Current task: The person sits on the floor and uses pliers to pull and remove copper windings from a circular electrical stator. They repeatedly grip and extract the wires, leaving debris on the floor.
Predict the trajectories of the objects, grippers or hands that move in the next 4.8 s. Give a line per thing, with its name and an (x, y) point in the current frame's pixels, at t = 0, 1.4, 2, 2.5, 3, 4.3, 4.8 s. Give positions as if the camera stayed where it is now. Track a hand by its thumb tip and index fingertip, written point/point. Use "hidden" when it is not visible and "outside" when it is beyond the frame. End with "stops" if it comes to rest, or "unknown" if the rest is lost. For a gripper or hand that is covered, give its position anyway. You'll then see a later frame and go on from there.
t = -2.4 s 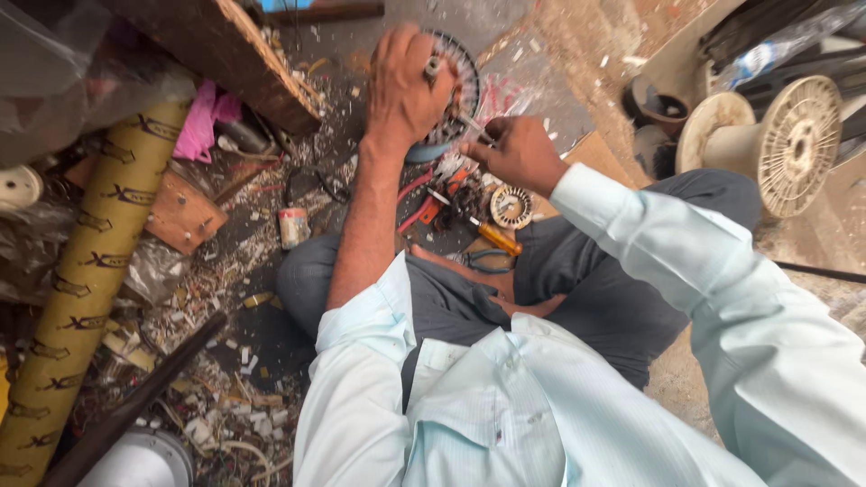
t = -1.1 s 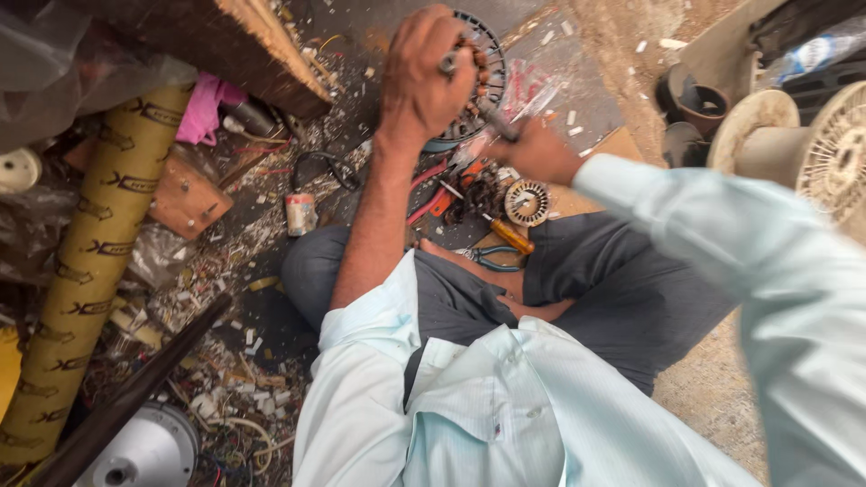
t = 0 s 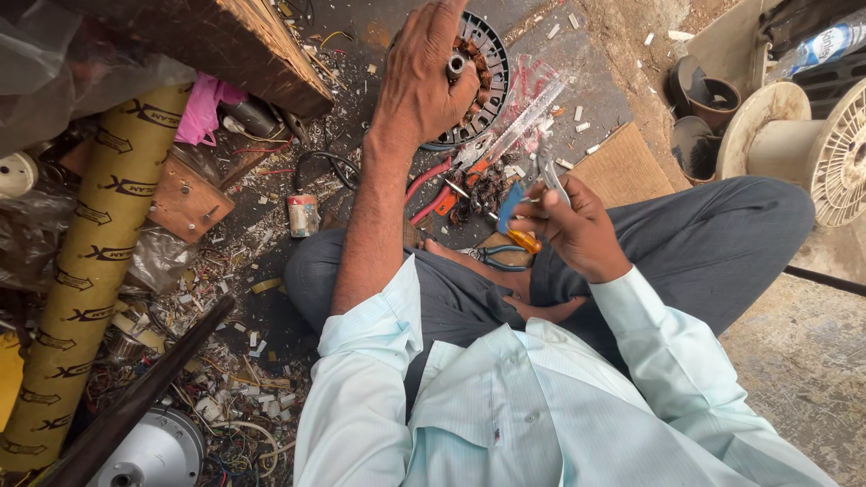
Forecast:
blue-handled pliers: (537, 195) (532, 128) (516, 128) (503, 138) (525, 137) (513, 144) (519, 139)
large round stator with copper windings and shaft: (452, 77) (458, 67) (459, 61) (462, 72) (455, 73) (455, 66) (459, 66)
left hand: (467, 61)/outside (467, 56)/outside (464, 56)/outside (475, 63)/outside (469, 57)/(461, 10) (468, 49)/outside (470, 51)/outside
right hand: (553, 194)/(535, 190) (544, 142)/(521, 155) (509, 126)/(508, 138) (476, 157)/(502, 161) (507, 149)/(536, 140) (536, 160)/(516, 162) (531, 130)/(511, 159)

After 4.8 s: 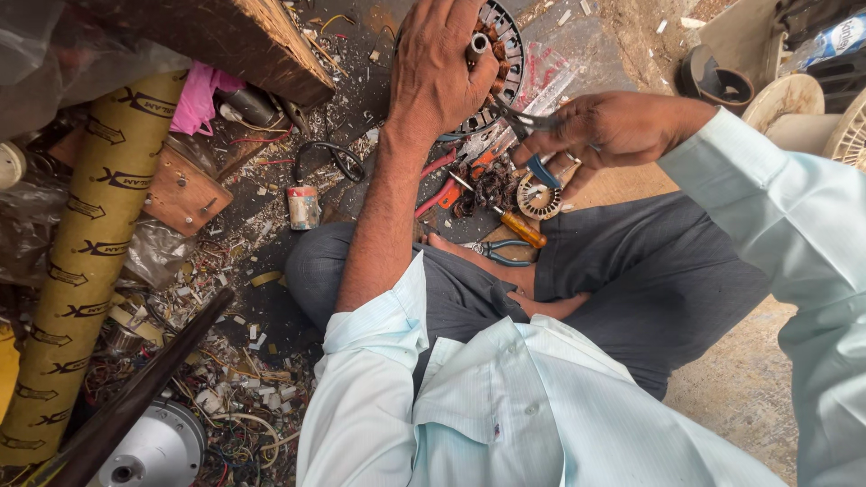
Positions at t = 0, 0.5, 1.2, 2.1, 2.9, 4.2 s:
blue-handled pliers: (529, 135) (517, 131) (532, 179) (537, 170) (525, 131) (526, 162)
left hand: (480, 44)/outside (483, 44)/outside (497, 48)/outside (500, 43)/outside (502, 44)/(482, 7) (495, 41)/(480, 7)
right hand: (542, 127)/(520, 155) (495, 154)/(500, 147) (516, 194)/(536, 192) (546, 215)/(529, 204) (528, 116)/(514, 146) (532, 174)/(530, 183)

